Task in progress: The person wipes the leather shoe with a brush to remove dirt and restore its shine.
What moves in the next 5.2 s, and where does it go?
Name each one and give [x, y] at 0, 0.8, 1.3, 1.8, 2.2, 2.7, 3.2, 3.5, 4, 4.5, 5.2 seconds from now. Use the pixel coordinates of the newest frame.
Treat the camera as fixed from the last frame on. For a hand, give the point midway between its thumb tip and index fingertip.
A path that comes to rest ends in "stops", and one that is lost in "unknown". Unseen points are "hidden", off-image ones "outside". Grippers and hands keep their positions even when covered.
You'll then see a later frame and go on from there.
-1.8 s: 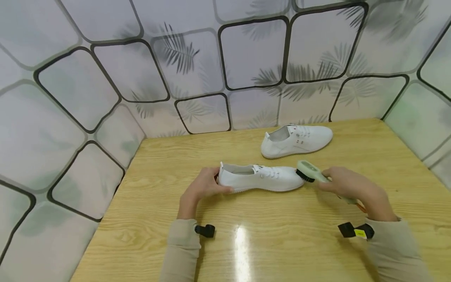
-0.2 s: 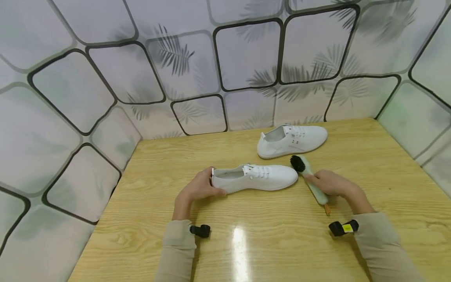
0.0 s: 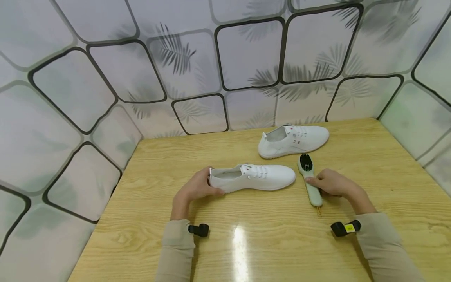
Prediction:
white leather shoe: [252, 178] [252, 178] [241, 180] [209, 177] [196, 166] [193, 156] [188, 156] stops
left hand: [222, 184] [221, 184] [211, 194] [189, 204] [177, 192] [176, 181] [182, 187] [182, 189] [203, 207] [228, 191] [254, 154]
right hand: [313, 184] [308, 182] [274, 178] [232, 162] [217, 154] [213, 151] [200, 158] [197, 162] [216, 175] [270, 169] [298, 167]

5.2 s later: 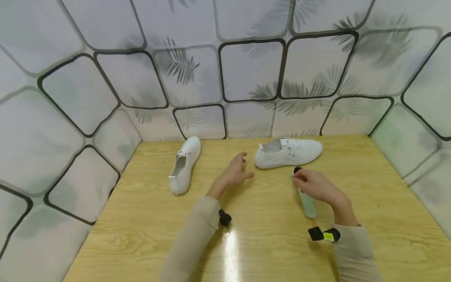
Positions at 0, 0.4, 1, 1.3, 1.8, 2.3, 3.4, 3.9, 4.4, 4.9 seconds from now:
white leather shoe: [288, 153] [291, 153] [266, 161] [251, 169] [249, 177] [249, 178] [250, 177] [252, 175] [249, 172] [250, 171]
pale green shoe brush: [304, 195] [304, 195] [304, 195] [304, 195] [304, 195] [304, 195] [306, 192] [313, 173] [246, 170] [231, 181]
left hand: [250, 163] [265, 156] [243, 170] [228, 180] [222, 183] [223, 182] [224, 185] [225, 178] [222, 173] [225, 176]
right hand: [291, 179] [297, 180] [299, 181] [298, 182] [306, 184] [305, 190] [302, 192] [305, 173] [244, 165] [230, 180]

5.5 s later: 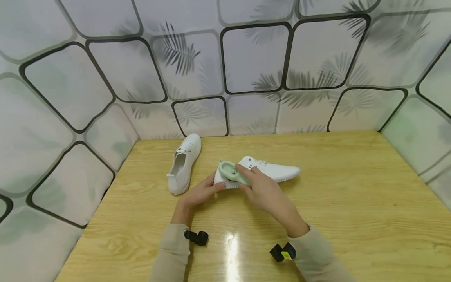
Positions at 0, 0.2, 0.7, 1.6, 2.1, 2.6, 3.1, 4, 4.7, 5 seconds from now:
pale green shoe brush: [240, 177] [235, 180] [240, 179] [239, 176] [243, 180] [246, 175] [243, 177] [249, 181] [247, 177] [250, 175]
right hand: [235, 176] [234, 178] [236, 177] [238, 176] [240, 177] [242, 175] [243, 175] [246, 177] stops

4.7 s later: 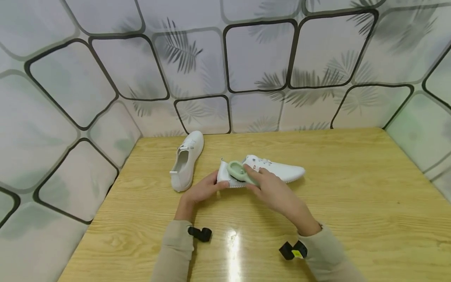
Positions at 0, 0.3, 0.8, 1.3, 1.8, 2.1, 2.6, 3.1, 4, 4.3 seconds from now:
pale green shoe brush: [248, 177] [251, 175] [252, 177] [255, 179] [258, 175] [263, 179] [263, 175] [261, 177] [269, 178] [264, 175]
right hand: [247, 175] [249, 175] [251, 175] [252, 176] [255, 175] [259, 176] [261, 175] [261, 174] [266, 174] [263, 173]

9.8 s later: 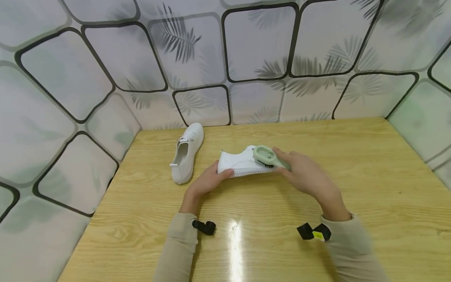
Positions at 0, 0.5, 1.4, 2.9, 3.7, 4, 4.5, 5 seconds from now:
pale green shoe brush: [277, 161] [274, 162] [280, 160] [289, 161] [283, 157] [287, 155] stops
right hand: [273, 160] [272, 160] [278, 158] [286, 157] stops

